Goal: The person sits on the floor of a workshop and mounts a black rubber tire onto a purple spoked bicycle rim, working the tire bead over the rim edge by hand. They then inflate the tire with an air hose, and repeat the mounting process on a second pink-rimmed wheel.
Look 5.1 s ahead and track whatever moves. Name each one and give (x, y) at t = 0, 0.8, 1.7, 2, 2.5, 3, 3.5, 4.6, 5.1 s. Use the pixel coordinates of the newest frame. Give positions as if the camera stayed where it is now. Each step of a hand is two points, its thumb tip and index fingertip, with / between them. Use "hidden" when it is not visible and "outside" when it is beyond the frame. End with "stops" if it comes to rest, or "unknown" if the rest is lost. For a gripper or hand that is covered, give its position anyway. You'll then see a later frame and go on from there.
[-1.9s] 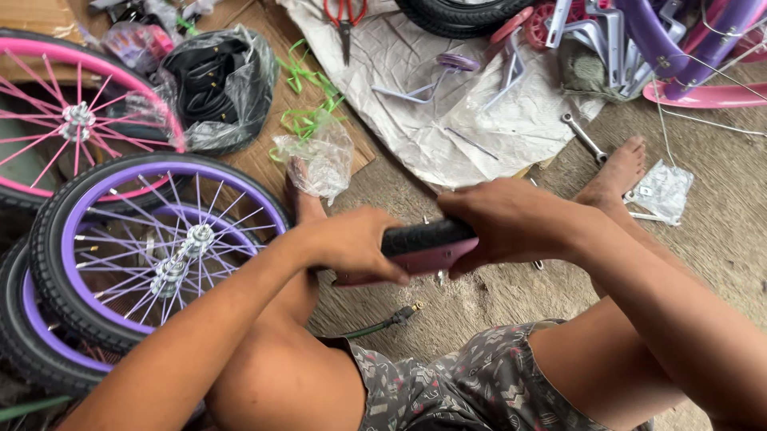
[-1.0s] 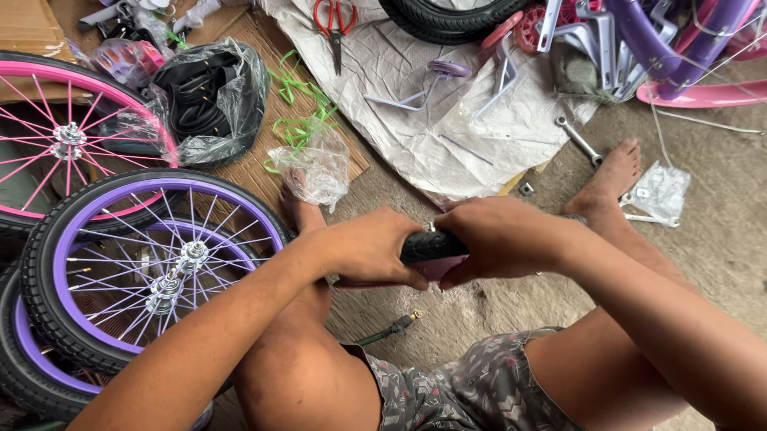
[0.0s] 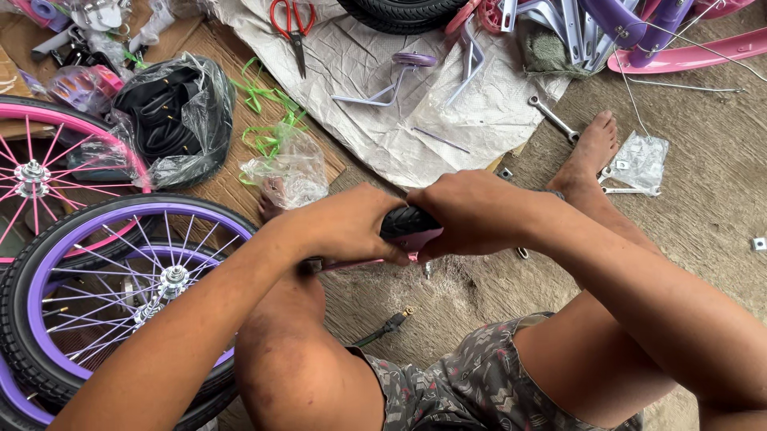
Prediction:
pink spoked bicycle rim: (422, 244) (427, 222) (433, 239) (431, 239) (436, 218) (443, 223) (445, 218) (469, 212) (469, 222)
black rubber bicycle tire: (411, 221) (424, 166) (427, 203) (425, 196) (437, 150) (438, 168) (435, 158) (446, 162) (438, 174)
left hand: (404, 266)/(414, 227) (419, 208)/(414, 174) (411, 255)/(417, 220) (410, 243)/(413, 203) (430, 187)/(423, 152) (407, 224)/(402, 184) (425, 203)/(419, 170) (421, 196)/(411, 163) (421, 212)/(410, 175)
right hand: (423, 262)/(419, 224) (430, 200)/(432, 167) (456, 252)/(443, 214) (450, 239)/(438, 201) (453, 187)/(450, 149) (470, 214)/(471, 176) (452, 197)/(447, 164) (470, 189)/(478, 163) (460, 209)/(464, 181)

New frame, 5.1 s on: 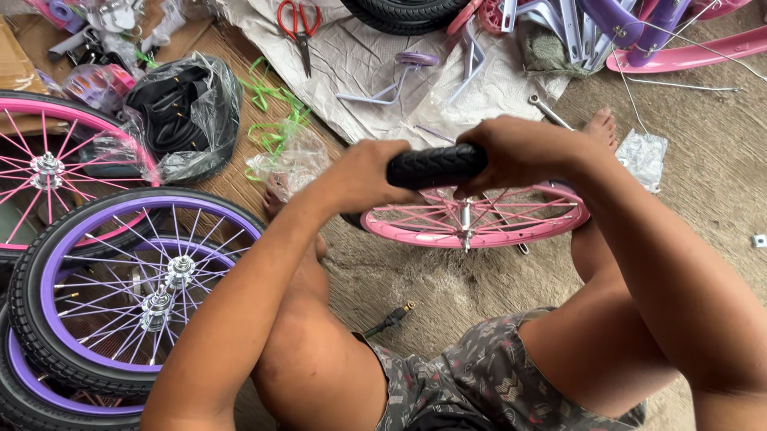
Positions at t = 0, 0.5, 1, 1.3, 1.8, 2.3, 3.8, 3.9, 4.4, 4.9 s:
pink spoked bicycle rim: (467, 213) (459, 216) (494, 241) (469, 251) (472, 264) (452, 306) (458, 310) (464, 298) (430, 238) (424, 265)
black rubber bicycle tire: (437, 166) (435, 172) (463, 225) (466, 220) (472, 236) (440, 400) outside outside (440, 190) (445, 337)
left hand: (420, 203)/(410, 167) (434, 196)/(428, 162) (458, 269)/(443, 238) (463, 257)/(445, 242) (466, 268)/(452, 259) (400, 419)/(414, 375) (351, 236)/(366, 266) (342, 219)/(359, 250) (319, 230)/(336, 227) (340, 270)/(337, 267)
right hand: (459, 200)/(463, 173) (439, 194)/(454, 162) (460, 260)/(479, 239) (463, 250)/(466, 220) (486, 264)/(463, 230) outside/(461, 387) (549, 228)/(531, 244) (574, 205)/(552, 219) (628, 181)/(565, 175) (578, 252)/(533, 261)

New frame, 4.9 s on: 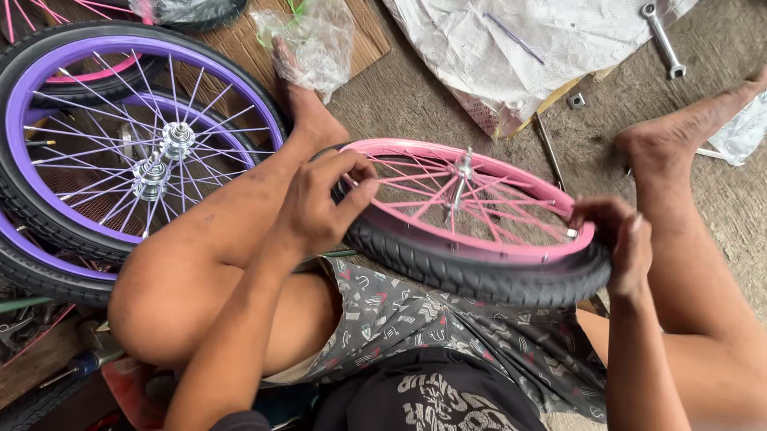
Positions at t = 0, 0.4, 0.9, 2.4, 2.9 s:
pink spoked bicycle rim: (463, 194) (437, 211) (453, 192) (455, 145) (492, 136)
black rubber bicycle tire: (467, 275) (348, 251) (402, 196) (398, 137) (463, 109)
left hand: (370, 181)/(365, 177) (314, 156)/(325, 145) (414, 73)/(444, 100) (406, 184)/(410, 167) (463, 146)/(444, 103)
right hand: (645, 219)/(577, 213) (489, 293)/(486, 273) (443, 256)/(438, 244) (426, 194)/(448, 199) (451, 240)/(458, 234)

